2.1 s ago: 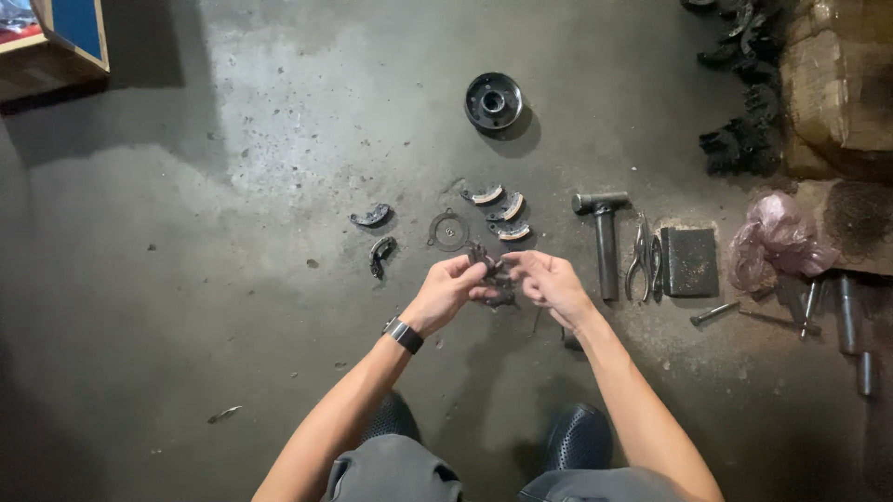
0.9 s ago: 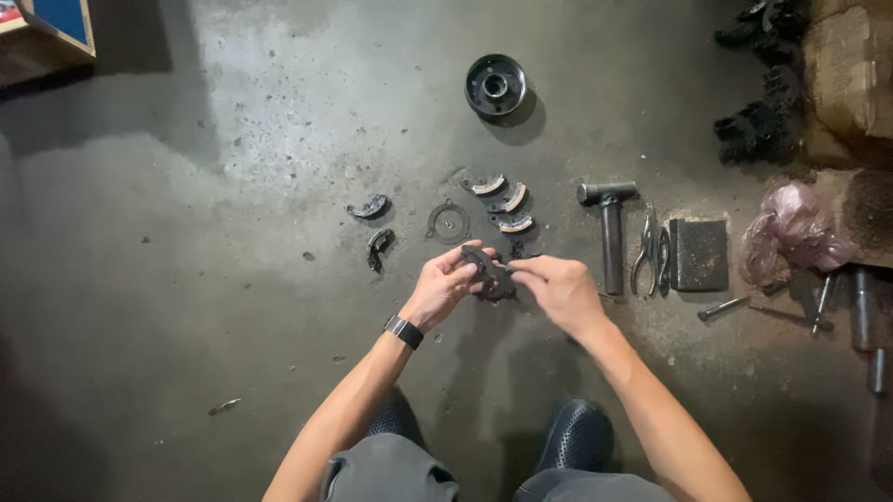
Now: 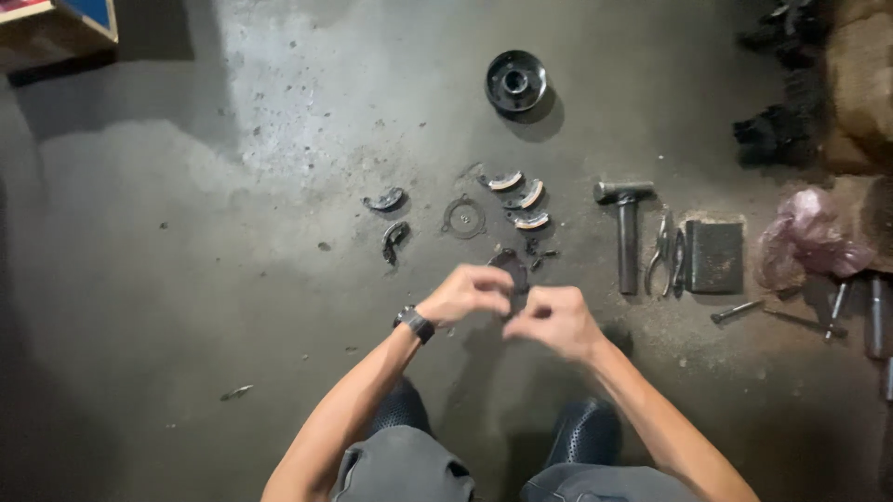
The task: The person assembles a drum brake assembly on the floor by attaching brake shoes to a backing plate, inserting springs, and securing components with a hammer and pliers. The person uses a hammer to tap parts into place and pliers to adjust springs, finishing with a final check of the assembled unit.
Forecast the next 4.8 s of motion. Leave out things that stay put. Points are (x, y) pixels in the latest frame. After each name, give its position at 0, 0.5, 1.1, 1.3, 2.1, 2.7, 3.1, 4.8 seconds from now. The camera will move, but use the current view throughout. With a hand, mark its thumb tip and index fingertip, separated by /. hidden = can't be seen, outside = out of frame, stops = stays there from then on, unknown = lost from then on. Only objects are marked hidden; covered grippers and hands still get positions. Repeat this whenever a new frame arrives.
dark worn brake shoe: (465, 261) (440, 258) (396, 228) (399, 238) (369, 232) (333, 284) (343, 279) (419, 255)
dark worn brake shoe: (393, 240) (393, 240) hidden hidden (343, 239) (304, 283) (332, 278) hidden
dark worn brake shoe: (385, 201) (385, 201) (385, 201) (385, 201) (385, 201) (386, 240) (386, 265) (460, 246)
thin metal hook rod: (605, 280) (624, 279) (601, 288) (593, 291) stops
left hand: (498, 304)/(506, 287) (443, 257)/(437, 245) (397, 240)/(388, 222) (391, 248)/(384, 222) (371, 248)/(358, 229) (341, 286)/(326, 274) (350, 286)/(336, 270) (424, 255)/(433, 230)
right hand: (503, 334)/(524, 323) (568, 262)/(572, 257) (552, 262)/(553, 246) (527, 274)/(527, 259) (441, 256)/(433, 241) (399, 251)/(387, 240) (412, 279)/(410, 267) (512, 233)/(500, 220)

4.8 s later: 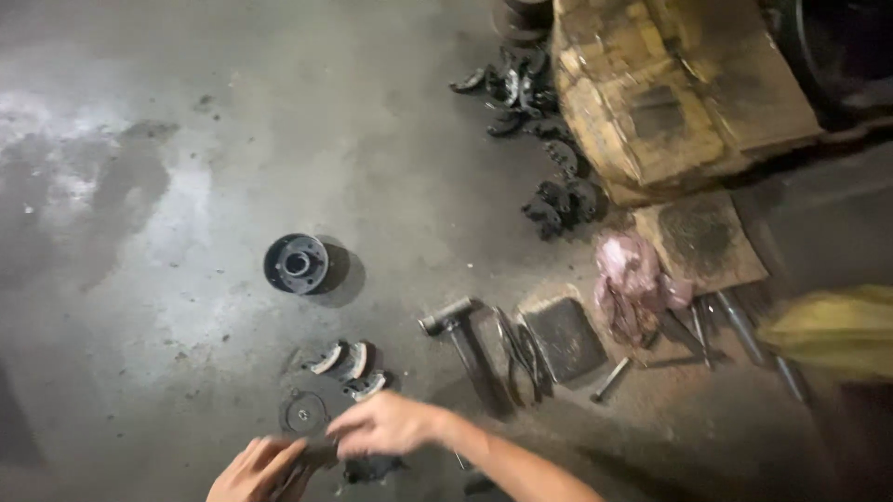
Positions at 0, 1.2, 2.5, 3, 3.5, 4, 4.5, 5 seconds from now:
brake shoe with pale lining: (367, 388) (367, 388) (367, 388) (365, 389) (376, 458) (368, 496) outside (380, 451)
black round backing plate: (371, 467) (371, 467) (347, 466) (319, 475) outside outside outside (300, 483)
left hand: (298, 469)/(297, 441) (319, 501)/(321, 469) (364, 476)/(360, 461) (346, 465)/(342, 448) (363, 463)/(357, 443) (379, 478)/(384, 487) (379, 476)/(388, 491) (379, 493)/(373, 479)
right hand: (352, 427)/(342, 415) (408, 447)/(404, 445) (402, 463)/(400, 443) (394, 392)/(388, 372) (411, 437)/(415, 452) (395, 490)/(388, 482) (385, 495)/(386, 478) (390, 447)/(392, 434)

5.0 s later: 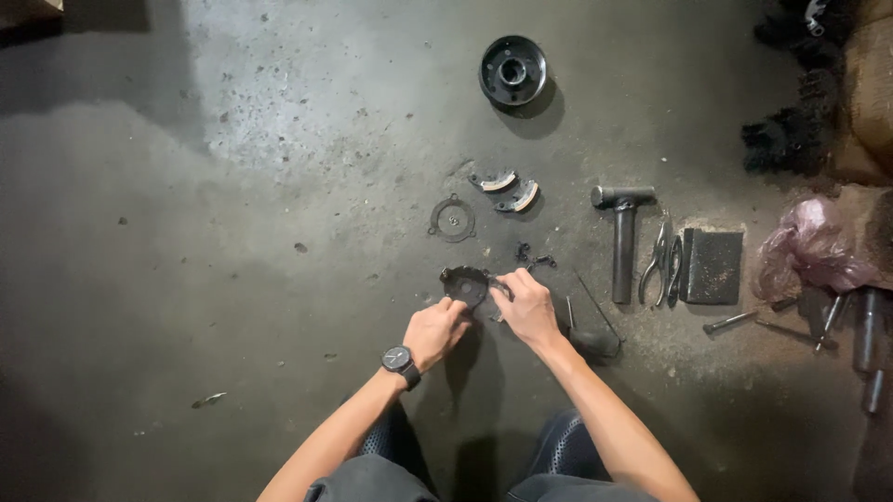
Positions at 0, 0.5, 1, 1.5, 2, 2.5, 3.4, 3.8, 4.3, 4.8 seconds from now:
brake shoe with pale lining: (500, 290) (490, 307) (480, 323) (472, 338) (493, 338) stops
brake shoe with pale lining: (520, 198) (520, 198) (520, 198) (520, 198) (520, 198) (511, 241) (496, 313) (489, 323) (458, 301) (457, 294)
black round backing plate: (465, 287) (473, 284) (484, 291) (461, 308) (460, 318) (466, 314) (466, 314) (466, 314) (485, 292) (485, 285)
left hand: (465, 323)/(462, 309) (456, 321)/(459, 314) (445, 312)/(445, 307) (436, 307)/(438, 300) (430, 296)/(432, 285) (469, 360)/(453, 339) (480, 313)/(480, 305) (478, 318)/(477, 317) (456, 319)/(449, 299) (450, 311)/(445, 303)
right hand: (495, 290)/(501, 279) (493, 287)/(497, 280) (487, 297)/(494, 296) (472, 310)/(485, 303) (491, 313)/(493, 305) (513, 229)/(503, 208) (501, 314)/(492, 293) (489, 331)/(486, 315) (516, 301)/(517, 287) (498, 316)/(500, 304)

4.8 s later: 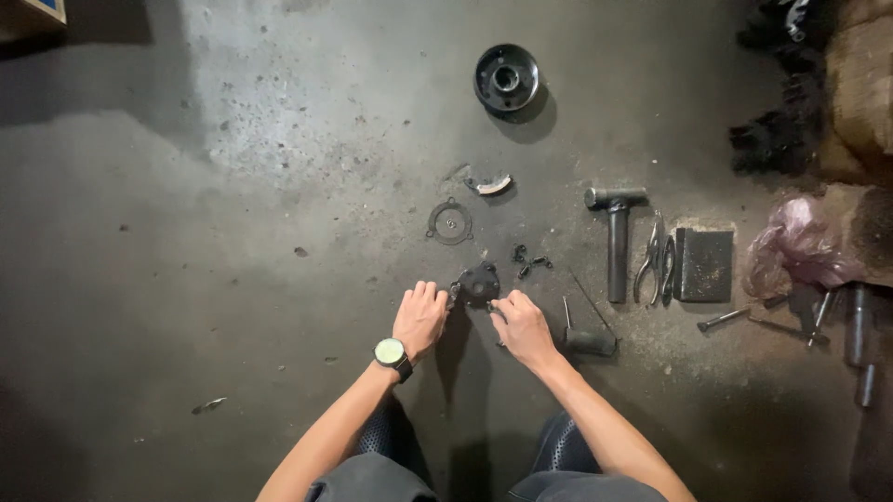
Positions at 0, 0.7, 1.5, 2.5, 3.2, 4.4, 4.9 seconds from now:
brake shoe with pale lining: (452, 296) (449, 301) (449, 296) (419, 277) (422, 275) (434, 276) (432, 278)
brake shoe with pale lining: (491, 185) (491, 195) (494, 271) hidden hidden (490, 279) (490, 281)
left hand: (446, 312)/(440, 305) (444, 312)/(439, 285) (436, 322)/(439, 302) (436, 312)/(444, 283) (430, 314)/(445, 282) (453, 317)/(452, 287) (452, 319)/(450, 290)
right hand: (492, 317)/(494, 304) (502, 217)/(498, 192) (491, 276)/(494, 265) (492, 298)/(492, 288) (499, 300)/(491, 291) (489, 283)/(488, 274) (484, 285)/(487, 276)

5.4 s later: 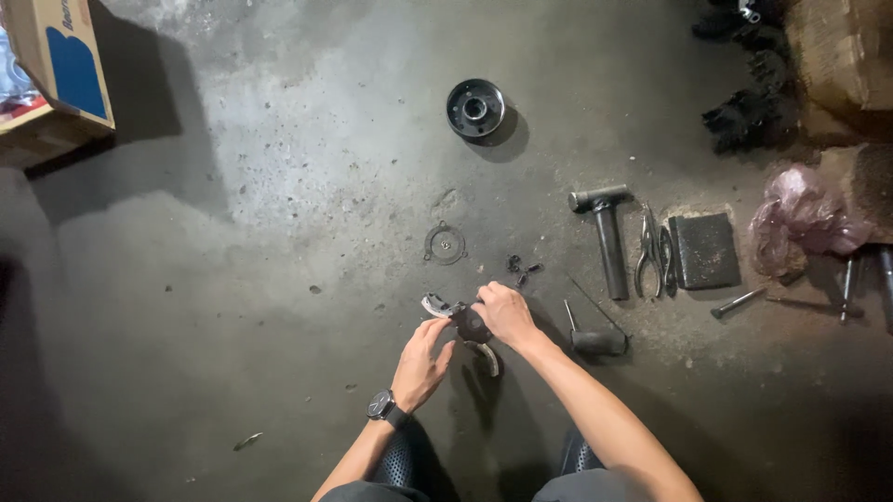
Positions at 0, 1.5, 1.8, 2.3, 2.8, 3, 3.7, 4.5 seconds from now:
right hand: (473, 307)/(480, 298) (486, 309)/(485, 308) (490, 300)/(493, 290) (519, 274)/(523, 267) (489, 332)/(488, 328) (492, 336)/(490, 334) (485, 343)/(490, 343) (488, 343)/(489, 341)

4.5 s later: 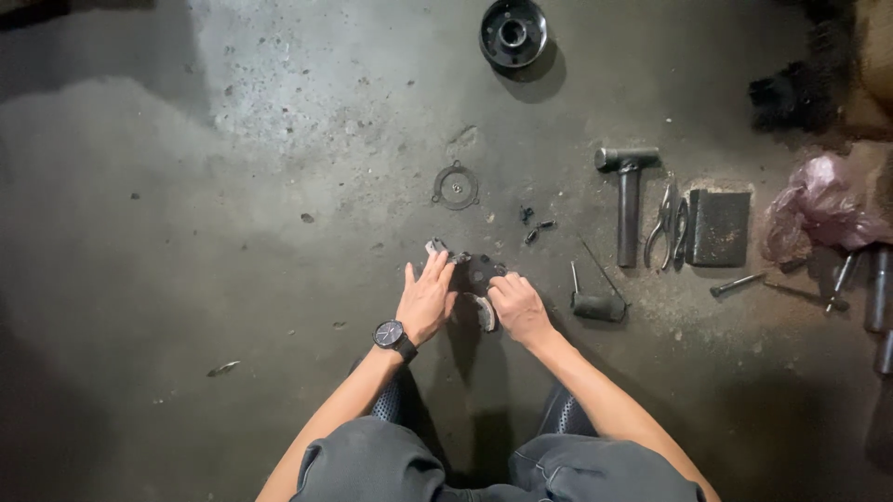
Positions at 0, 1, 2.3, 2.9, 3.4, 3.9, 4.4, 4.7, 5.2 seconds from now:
brake shoe with pale lining: (484, 311) (484, 311) (484, 311) (484, 311) (484, 311) (484, 311) (484, 311) (484, 311) (487, 291)
brake shoe with pale lining: (437, 248) (431, 243) (443, 252) (460, 253) (447, 242) (455, 245) (456, 248) stops
brake shoe with pale lining: hidden (493, 261) (523, 280) (514, 265) (505, 262) (495, 260) (493, 259) (493, 255) (491, 251)
left hand: (450, 296)/(449, 264) (471, 257)/(478, 252) (432, 260)/(438, 258) (442, 263)/(456, 241) (439, 256)/(440, 229) (447, 262)/(448, 236) (458, 264)/(461, 237) (454, 267)/(452, 254) (443, 295)/(448, 245)
right hand: (492, 299)/(494, 297) (497, 265)/(495, 251) (466, 286)/(461, 277) (510, 268)/(507, 256) (502, 272)/(509, 252) (497, 277)/(503, 253) (496, 278)/(503, 254) (497, 274)/(505, 251) (491, 274)/(500, 256)

